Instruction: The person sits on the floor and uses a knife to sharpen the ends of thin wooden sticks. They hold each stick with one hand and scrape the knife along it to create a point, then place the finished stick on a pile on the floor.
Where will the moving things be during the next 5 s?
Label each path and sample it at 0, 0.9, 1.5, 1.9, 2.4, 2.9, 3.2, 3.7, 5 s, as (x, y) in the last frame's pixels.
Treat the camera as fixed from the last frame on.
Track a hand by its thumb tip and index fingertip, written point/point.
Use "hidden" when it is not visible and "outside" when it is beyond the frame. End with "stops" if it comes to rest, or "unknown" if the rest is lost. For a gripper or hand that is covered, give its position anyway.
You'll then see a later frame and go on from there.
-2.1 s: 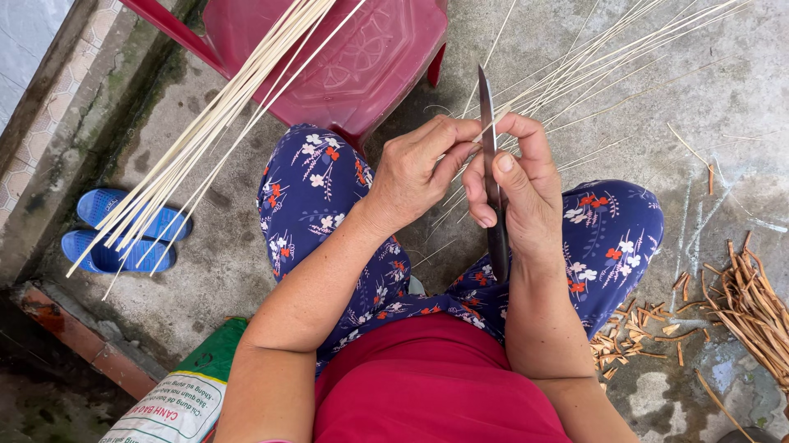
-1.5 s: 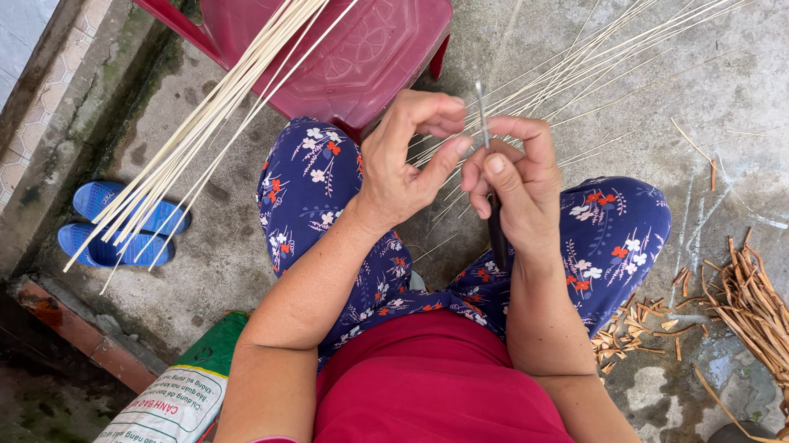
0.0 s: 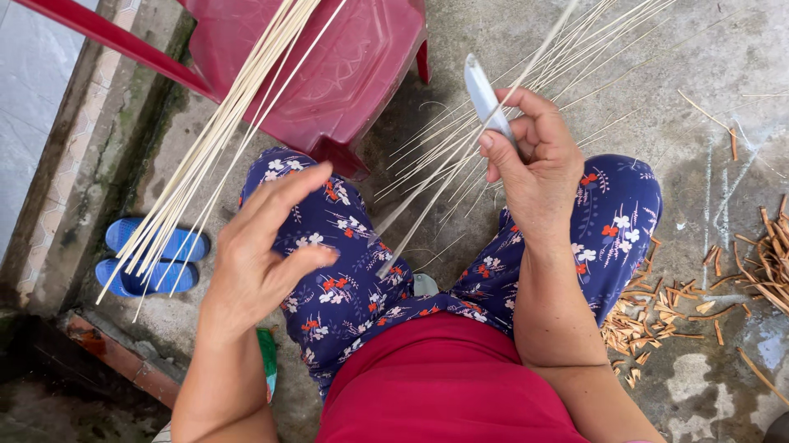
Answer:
black-handled knife: (499, 129) (465, 103) (444, 168) (484, 167) (511, 194) (517, 194) (546, 165) (539, 131) (564, 107)
thin pale wooden stick: (481, 138) (400, 133) (405, 173) (431, 184) (402, 255) (427, 245) (402, 238) (359, 224) (320, 161)
left hand: (342, 258)/(319, 172) (290, 228)/(302, 205) (376, 220)/(375, 173) (378, 229)/(392, 204) (323, 314)/(334, 285) (416, 263)/(429, 242) (355, 271)/(368, 255) (289, 271)/(303, 257) (296, 212)/(317, 203)
right hand: (484, 137)/(503, 96) (447, 106)/(465, 66) (423, 164)/(437, 131) (462, 165)/(479, 131) (495, 196)/(515, 167) (498, 193)/(515, 165) (531, 161)/(552, 135) (529, 125)/(550, 100) (550, 84)/(553, 70)

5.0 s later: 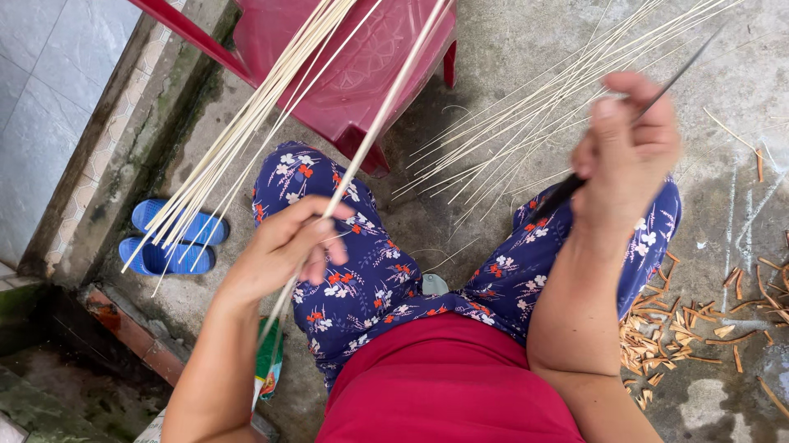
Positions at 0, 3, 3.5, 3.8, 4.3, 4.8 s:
black-handled knife: (623, 127) (609, 76) (503, 112) (458, 139) (492, 132) (439, 183)
thin pale wooden stick: hidden (442, 125) (415, 123) (390, 137) (411, 128) (408, 114)
left hand: (324, 225)/(345, 216) (395, 184)/(425, 155) (417, 126)/(415, 103) (361, 133)/(364, 126) (385, 119)/(381, 107) (294, 107)/(286, 96)
right hand: (609, 101)/(611, 87) outside/(622, 10) (488, 74)/(462, 65) (428, 144)/(428, 136) (464, 107)/(455, 57) (412, 157)/(398, 143)

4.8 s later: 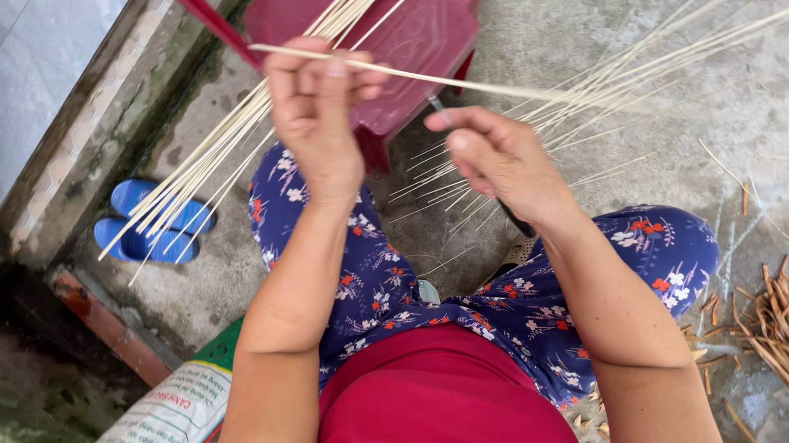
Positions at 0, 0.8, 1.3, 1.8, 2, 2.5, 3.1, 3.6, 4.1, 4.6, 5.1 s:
black-handled knife: (478, 162) (697, 94) (508, 152) (497, 150) (492, 152) (498, 158) (509, 155) (511, 153) (518, 152) (515, 143) (491, 128)
thin pale wooden stick: (456, 82) (429, 30) (461, 73) (464, 86) (460, 88) (466, 95) (476, 91) (476, 89) (483, 88) (478, 77) (454, 62)
left hand: (333, 63)/(323, 50) (211, 66)/(211, 60) (448, 72)/(450, 53) (470, 99)/(468, 67) (469, 100)/(467, 70) (471, 106)/(475, 77) (479, 104)/(484, 74) (479, 99)/(487, 72) (487, 98)/(493, 71) (482, 87)/(489, 62) (456, 72)/(460, 42)
right hand: (455, 131)/(436, 117) outside/(723, 16) (511, 131)/(488, 65) (491, 115)/(474, 73) (485, 117)/(472, 74) (493, 124)/(481, 86) (505, 118)/(490, 82) (507, 117)/(492, 78) (512, 118)/(500, 82) (509, 105)/(494, 68) (478, 87)/(468, 52)

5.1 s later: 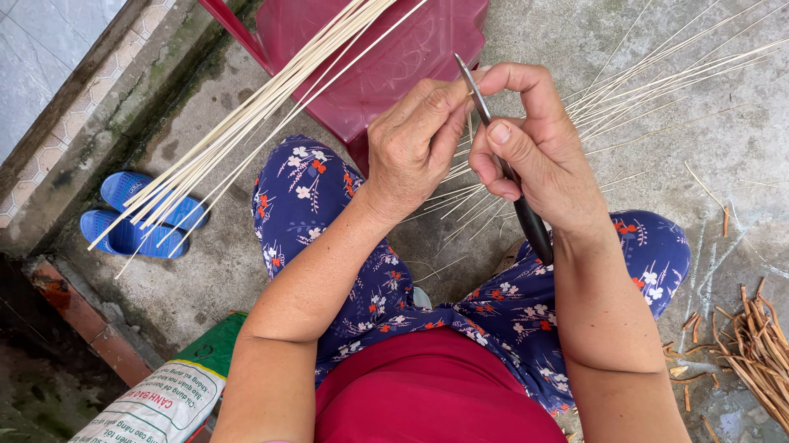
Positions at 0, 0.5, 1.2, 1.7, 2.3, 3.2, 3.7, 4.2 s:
black-handled knife: (504, 160) (510, 161) (518, 117) (624, 93) (577, 122) (560, 142) (641, 112) (675, 111)
thin pale wooden stick: (471, 95) (475, 87) (520, 64) (525, 95) (526, 128) (479, 150) (495, 140) (486, 135)
left hand: (471, 103)/(479, 77) (478, 97)/(484, 82) (456, 108)/(452, 107) (335, 195)/(327, 194) (526, 152)/(545, 143) (443, 204)/(454, 170) (384, 213)/(404, 196) (286, 242)/(304, 230)
right hand: (494, 122)/(486, 86) (494, 116)/(481, 82) (495, 116)/(530, 79) (619, 57)/(645, 28) (552, 119)/(575, 72) (544, 114)/(552, 79) (647, 59)/(657, 31) (691, 52)/(698, 38)

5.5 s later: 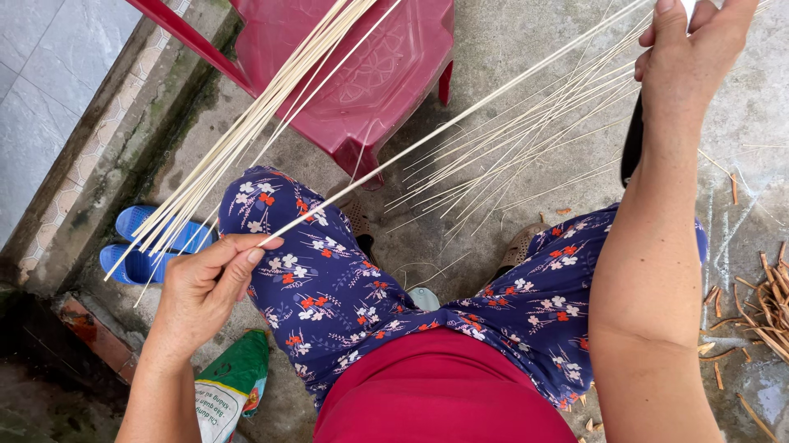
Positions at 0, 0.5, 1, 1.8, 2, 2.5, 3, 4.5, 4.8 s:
black-handled knife: (636, 129) (688, 122) (741, 136) (690, 169) (701, 172) (664, 162) (605, 125) (551, 122) (566, 104)
thin pale wooden stick: (419, 144) (435, 138) (325, 153) (491, 151) (486, 160) (496, 133) (504, 144) (491, 124) (490, 125)
left hand: (259, 254)/(272, 240) (250, 233)/(268, 235) (307, 176)/(319, 174) (496, 155)/(501, 155) (492, 164)/(495, 165) (498, 146)/(505, 137) (500, 165)/(508, 153) (482, 82)/(493, 83) (489, 97)/(502, 94)
right hand: (666, 9)/outside outside/(729, 4) outside (756, 58)/(738, 76) (769, 64)/(753, 92) (669, 56)/(658, 75) (601, 58)/(616, 12) (542, 135)/(540, 91) (551, 114)/(564, 78)

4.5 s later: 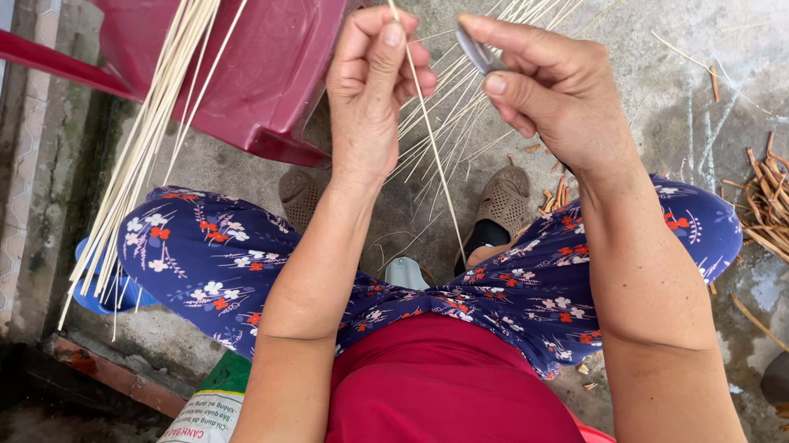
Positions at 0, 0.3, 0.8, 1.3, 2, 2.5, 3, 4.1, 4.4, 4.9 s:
black-handled knife: (491, 66) (506, 39) (709, 78) (749, 89) (674, 61) (639, 14) (476, 88) (519, 53) (473, 77) (440, 54)
thin pale wooden stick: (417, 84) (413, 87) (372, 73) (462, 64) hidden hidden hidden hidden hidden hidden
thin pale wooden stick: hidden hidden hidden hidden hidden (237, 26) (321, 60) (375, 25) outside outside
left hand: (391, 30)/(407, 27) (401, 49)/(420, 40) (370, 68)/(381, 41) (470, 62)/(477, 31) outside (246, 23)/(235, 18) (369, 32)/(380, 23) (343, 77)/(361, 52) (311, 16)/outside outside
right hand: (483, 86)/(469, 26) (490, 56)/(496, 1) outside outside outside outside (452, 38)/outside outside (441, 8)/outside outside

